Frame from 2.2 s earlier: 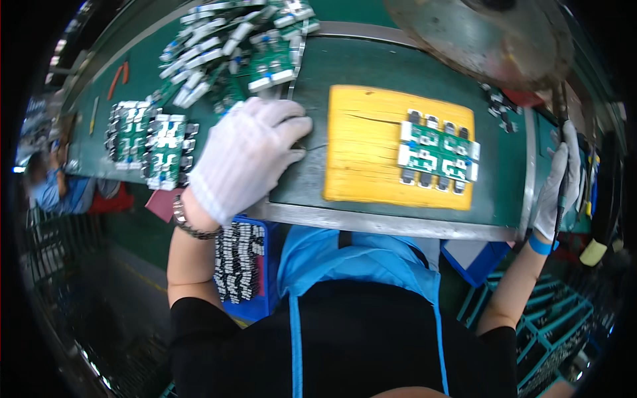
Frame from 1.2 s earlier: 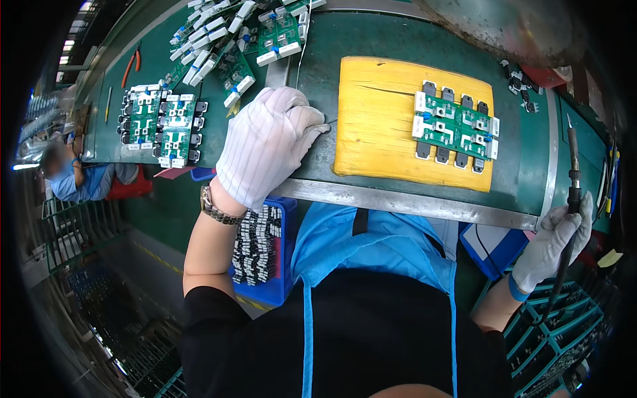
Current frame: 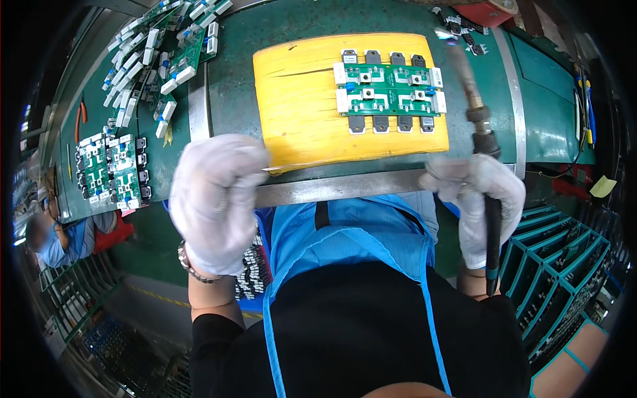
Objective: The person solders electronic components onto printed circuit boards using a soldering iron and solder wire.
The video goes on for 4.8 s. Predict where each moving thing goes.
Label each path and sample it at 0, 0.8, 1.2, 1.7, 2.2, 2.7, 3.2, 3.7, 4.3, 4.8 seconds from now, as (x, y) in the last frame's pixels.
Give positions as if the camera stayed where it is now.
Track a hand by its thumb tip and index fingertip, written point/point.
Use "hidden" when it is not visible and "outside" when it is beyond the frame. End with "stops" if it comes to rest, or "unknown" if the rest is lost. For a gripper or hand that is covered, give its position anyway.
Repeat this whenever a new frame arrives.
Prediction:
soldering iron: (485, 144) (487, 161) (540, 158) (517, 182) (527, 197) (504, 132) (499, 129) (526, 158) (497, 195) (487, 178)
solder wire: (265, 170) (333, 187) (329, 197) (341, 143) (340, 154) (372, 176) (376, 193) (412, 201) (349, 141) (357, 137)
left hand: (255, 163)/(255, 160) (308, 183)/(319, 171) (322, 201)/(314, 191) (331, 155)/(324, 128) (334, 161)/(330, 143) (377, 189)/(355, 169) (380, 199)/(359, 185) (398, 212)/(396, 199) (326, 146)/(333, 134) (331, 147)/(338, 131)
right hand: (457, 203)/(458, 171) (432, 185)/(442, 203) (558, 212)/(544, 148) (533, 210)/(537, 170) (551, 232)/(555, 194) (458, 145)/(460, 137) (456, 143)/(459, 135) (537, 182)/(531, 150) (494, 209)/(504, 196) (471, 194)/(490, 177)

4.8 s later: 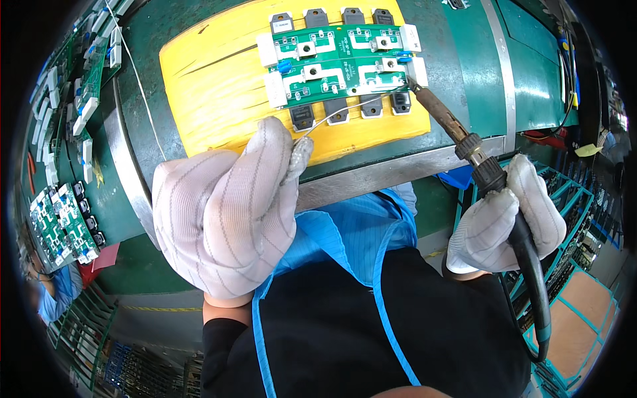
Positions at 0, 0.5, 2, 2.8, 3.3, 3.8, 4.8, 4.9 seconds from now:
soldering iron: (488, 175) (482, 173) (485, 181) (487, 169) (482, 165) (484, 165) (498, 154) (500, 150)
solder wire: (305, 136) (315, 126) (317, 125) (324, 120) (314, 118) (317, 116) (261, 148) (257, 149)
left hand: (274, 149)/(275, 136) (283, 141)/(290, 123) (286, 140)/(292, 123) (290, 137)/(301, 115) (285, 133)/(297, 111) (294, 126)/(300, 108) (260, 156)/(245, 122) (256, 156)/(244, 123)
right hand: (467, 196)/(491, 174) (484, 202)/(518, 183) (490, 191)/(509, 184) (504, 188)/(526, 169) (488, 171)/(503, 163) (491, 173)/(492, 156) (508, 149)/(510, 130) (507, 150)/(511, 129)

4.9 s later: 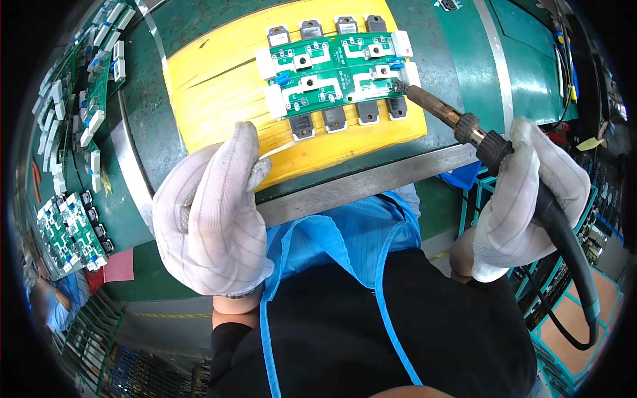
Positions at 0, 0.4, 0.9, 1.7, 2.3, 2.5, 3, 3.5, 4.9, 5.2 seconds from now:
soldering iron: (494, 150) (498, 141) (520, 149) (479, 152) (478, 152) (477, 153) (474, 157) (473, 158) (461, 154) (460, 155)
solder wire: (261, 158) (261, 163) (266, 153) (276, 135) (284, 137) (284, 139) (288, 140) (293, 138) (276, 136) (287, 136)
left hand: (260, 165)/(248, 134) (249, 165)/(244, 137) (251, 159)/(247, 134) (264, 149)/(268, 118) (268, 151)/(275, 123) (268, 150)/(270, 123) (269, 156)/(278, 125) (276, 151)/(287, 119) (255, 150)/(261, 120) (257, 148)/(264, 123)
right hand: (501, 150)/(504, 129) (519, 140)/(514, 112) (522, 141)/(557, 114) (490, 151)/(511, 120) (471, 144)/(512, 127) (473, 143)/(504, 123) (481, 158)/(504, 136) (488, 161)/(491, 141) (481, 166)/(477, 132) (471, 165)/(465, 134)

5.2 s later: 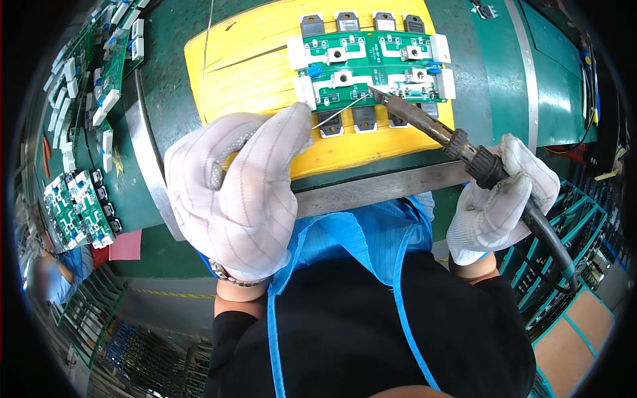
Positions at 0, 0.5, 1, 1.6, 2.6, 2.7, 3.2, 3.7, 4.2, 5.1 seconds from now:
soldering iron: (485, 167) (484, 170) (481, 167) (475, 168) (556, 53) (568, 53) (473, 164) (465, 161) (463, 162) (470, 161)
solder wire: (313, 129) (308, 130) (326, 124) (315, 124) (248, 198) (234, 161) (250, 184) (319, 196) (290, 167) (271, 154)
left hand: (279, 139)/(290, 114) (280, 141)/(290, 117) (289, 134)/(312, 108) (283, 136)/(299, 109) (238, 171)/(236, 153) (235, 146)/(233, 129) (260, 163)/(256, 146) (310, 175)/(315, 162) (282, 160)/(286, 147) (282, 153)/(279, 123)
right hand: (495, 178)/(491, 146) (515, 189)/(506, 155) (506, 180)/(498, 147) (482, 181)/(487, 151) (552, 66)/(562, 45) (556, 61)/(573, 37) (471, 178)/(499, 146) (465, 173)/(490, 147) (456, 177)/(486, 147) (468, 179)/(486, 149)

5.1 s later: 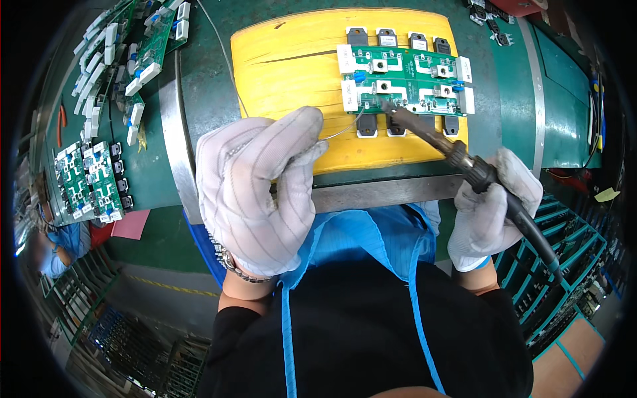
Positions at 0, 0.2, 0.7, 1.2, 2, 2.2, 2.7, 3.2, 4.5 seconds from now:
soldering iron: (480, 174) (471, 175) (467, 173) (459, 178) (537, 182) (592, 112) (510, 124) (526, 104) (531, 153)
solder wire: (320, 140) (327, 141) (340, 132) (344, 133) (289, 131) (214, 122) (181, 130) stops
yellow taped pad: (350, 89) (350, 89) (350, 89) (350, 89) (350, 89) (350, 89) (350, 89) (395, 105) (389, 117)
green circuit board with transistors: (407, 81) (407, 81) (407, 81) (407, 81) (407, 81) (407, 81) (407, 81) (459, 87) (382, 73)
left hand: (314, 149)/(320, 119) (310, 149)/(317, 118) (322, 140)/(328, 122) (324, 148)/(341, 121) (272, 140)/(283, 107) (225, 127)/(232, 101) (244, 151)/(216, 87) (320, 212)/(308, 151) (253, 100)/(277, 57)
right hand: (477, 190)/(495, 164) (465, 192)/(488, 161) (456, 193)/(472, 158) (443, 204)/(458, 169) (539, 188)/(540, 172) (576, 95)/(597, 90) (476, 151)/(484, 134) (496, 121)/(511, 102) (451, 192)/(510, 162)

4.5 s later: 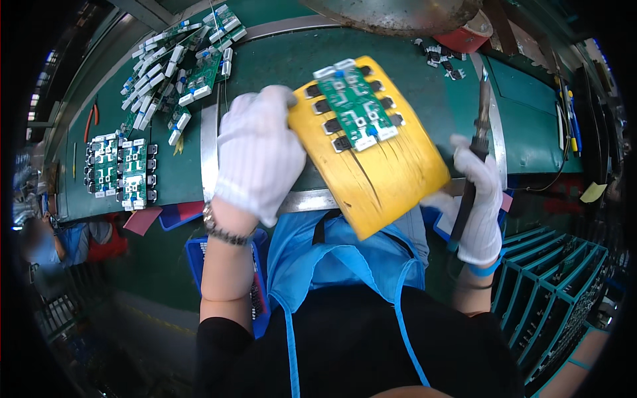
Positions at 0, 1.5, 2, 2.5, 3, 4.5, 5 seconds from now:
soldering iron: (479, 147) (455, 99) (473, 113) (428, 151) (494, 135) (409, 170) (414, 172)
solder wire: (225, 99) (225, 99) (242, 107) (352, 161) (272, 182) (299, 179) (304, 177)
yellow taped pad: (366, 141) (368, 125) (373, 120) stops
left hand: (271, 126)/(290, 98) (305, 157)/(271, 142) (250, 142)/(257, 131) (367, 187)/(366, 179) (273, 180)/(263, 180) (288, 198)/(290, 187) (294, 200)/(297, 185)
right hand: (422, 197)/(460, 156) (405, 145)/(434, 109) (439, 138)/(459, 115) (388, 197)/(419, 182) (498, 161)/(511, 136) (411, 191)/(426, 159) (415, 191)/(430, 162)

